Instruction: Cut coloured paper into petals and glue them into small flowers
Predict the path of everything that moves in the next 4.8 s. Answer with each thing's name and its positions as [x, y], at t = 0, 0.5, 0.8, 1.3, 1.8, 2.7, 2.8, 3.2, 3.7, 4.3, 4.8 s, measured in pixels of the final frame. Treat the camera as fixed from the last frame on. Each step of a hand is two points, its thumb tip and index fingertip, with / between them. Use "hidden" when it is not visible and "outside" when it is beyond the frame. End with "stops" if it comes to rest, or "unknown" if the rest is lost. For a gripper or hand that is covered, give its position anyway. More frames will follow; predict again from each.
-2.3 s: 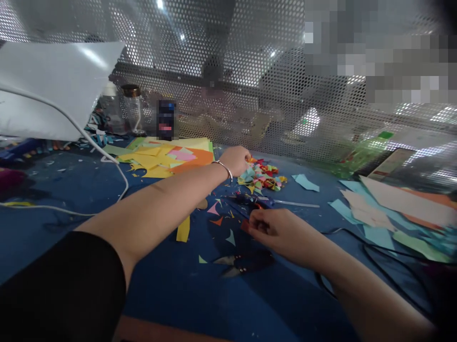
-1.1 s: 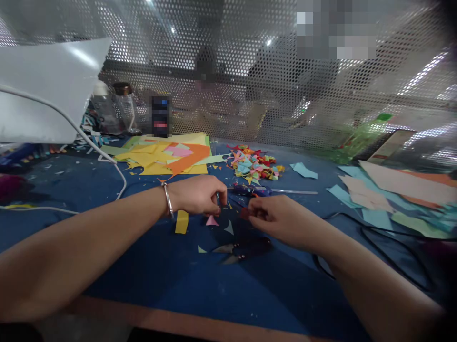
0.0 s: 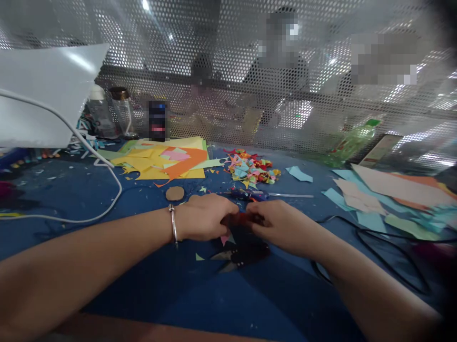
black thread snips: [241, 257] [241, 257] [241, 257] [241, 257] [241, 257] [241, 257] [241, 257] [241, 257] [241, 257] [241, 257] [234, 246]
wide yellow paper strip: [179, 229] [179, 229] [179, 229] [179, 229] [179, 229] [179, 229] [179, 229] [179, 229] [178, 228] [192, 208] [200, 194]
left hand: [223, 233]/[230, 232] [221, 233]/[225, 239] [220, 221]/[221, 227] [220, 234]/[226, 237] [221, 235]/[225, 241] [237, 161]/[242, 163] [238, 158]/[243, 159] [216, 174]/[217, 178] [180, 226]/[185, 215] [195, 206]/[194, 204] [207, 191]/[201, 189]
right hand: [251, 224]/[259, 229] [251, 225]/[258, 231] [250, 223]/[258, 229] [248, 224]/[258, 232] [249, 223]/[258, 231] [249, 220]/[252, 228] [250, 220]/[252, 227] [248, 219]/[254, 228] [241, 216]/[250, 224] [245, 251]/[248, 252] [248, 247]/[248, 249]

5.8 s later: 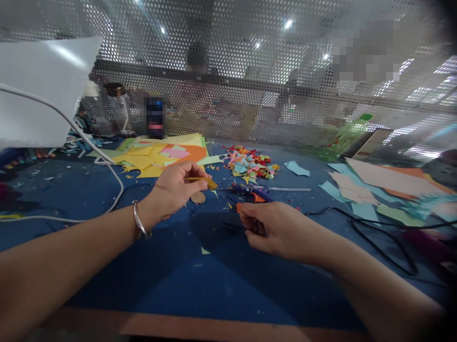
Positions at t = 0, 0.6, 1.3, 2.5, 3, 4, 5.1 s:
black thread snips: [239, 229] [239, 229] [237, 198] [240, 202] [242, 201] [242, 205] [244, 209]
wide yellow paper strip: [204, 181] [202, 182] [211, 191] [220, 197] [219, 195] [220, 201] [222, 208]
left hand: [210, 185]/[205, 181] [212, 186]/[206, 181] [221, 193]/[213, 191] [226, 203]/[217, 196] [228, 201]/[219, 196] [229, 207]/[227, 205] [230, 215]/[226, 209]
right hand: [253, 234]/[255, 233] [249, 235]/[253, 237] [237, 207]/[245, 208] [237, 208]/[236, 205] [238, 207]/[236, 206] [238, 209]/[238, 208] [235, 213]/[236, 216]

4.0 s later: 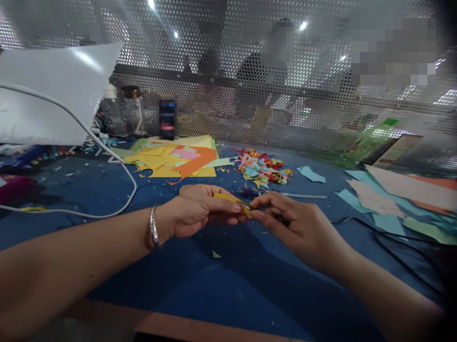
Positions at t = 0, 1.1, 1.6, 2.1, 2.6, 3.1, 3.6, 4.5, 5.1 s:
wide yellow paper strip: [235, 203] [238, 211] [239, 206] [239, 207] [241, 211] [241, 214] [241, 215] [247, 217] [248, 222]
left hand: [245, 210]/[243, 209] [246, 219]/[241, 212] [243, 211]/[238, 208] [246, 213]/[237, 209] [247, 216]/[235, 211] [249, 218]/[235, 213] [251, 220]/[237, 216] [247, 217]/[246, 219] [251, 220]/[245, 222]
right hand: [254, 212]/[252, 212] [251, 217]/[250, 220] [254, 214]/[253, 217] [252, 215]/[254, 219] [251, 216]/[253, 220] stops

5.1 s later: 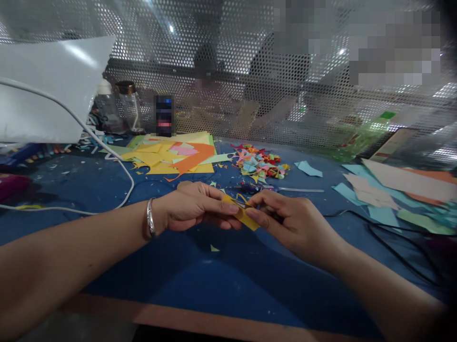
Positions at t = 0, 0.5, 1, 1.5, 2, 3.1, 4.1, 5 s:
black thread snips: [254, 207] [254, 208] [253, 209] [253, 210] [254, 212] [249, 215] [247, 234] hidden
wide yellow paper strip: [243, 216] [246, 220] [245, 223] [246, 226] [245, 228] [196, 209] [196, 209] hidden
thin yellow paper strip: hidden hidden hidden hidden [238, 202] [215, 180] [224, 193] hidden
left hand: [247, 213]/[241, 216] [247, 215]/[240, 218] [250, 217]/[241, 220] [250, 221]/[243, 222] [247, 222]/[242, 223] [216, 209]/[236, 202] [231, 190]/[233, 191] [249, 211]/[250, 222]
right hand: [247, 211]/[249, 217] [246, 212]/[249, 219] [244, 212]/[247, 221] [243, 213]/[247, 222] [243, 215]/[246, 223] [242, 219]/[245, 223] [238, 241]/[245, 235] [246, 210]/[242, 223]

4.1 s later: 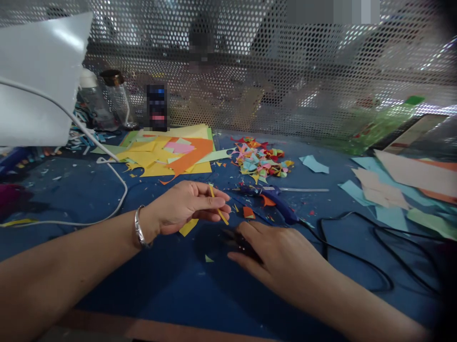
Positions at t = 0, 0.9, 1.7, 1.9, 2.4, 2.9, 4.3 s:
black thread snips: [243, 245] hidden hidden hidden hidden hidden [246, 255]
thin yellow paper strip: [218, 205] hidden [231, 224] [230, 223] [231, 226] [230, 232] [226, 207]
left hand: [226, 202]/[228, 202] [244, 233]/[245, 243] [238, 243]/[243, 242] [241, 240]/[241, 241] [240, 244]/[241, 243] [242, 251]/[238, 253] [230, 215]/[223, 206]
right hand: [234, 253]/[242, 246] [241, 229]/[237, 240] [237, 224]/[235, 218] [237, 224]/[234, 223] [239, 225]/[238, 230] [235, 228]/[235, 231] [263, 211]/[266, 215]

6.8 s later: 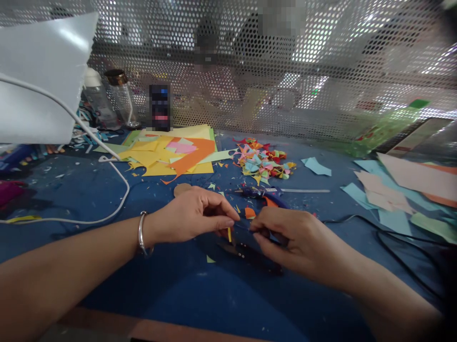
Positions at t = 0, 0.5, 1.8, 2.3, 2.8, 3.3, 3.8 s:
thin blue quilling tool: [245, 226] [243, 230] [241, 235] [240, 229] [241, 222] [242, 220] [257, 221]
left hand: [236, 226]/[238, 224] [229, 233]/[232, 227] [230, 239]/[229, 226] [228, 234]/[227, 223] [229, 230]/[229, 217] [228, 221]/[225, 210] [218, 197]/[214, 185]
right hand: [261, 235]/[253, 238] [254, 237]/[252, 242] [254, 240]/[254, 248] [250, 238]/[251, 245] [251, 233]/[251, 242] [255, 229]/[254, 239] [258, 225]/[262, 235]

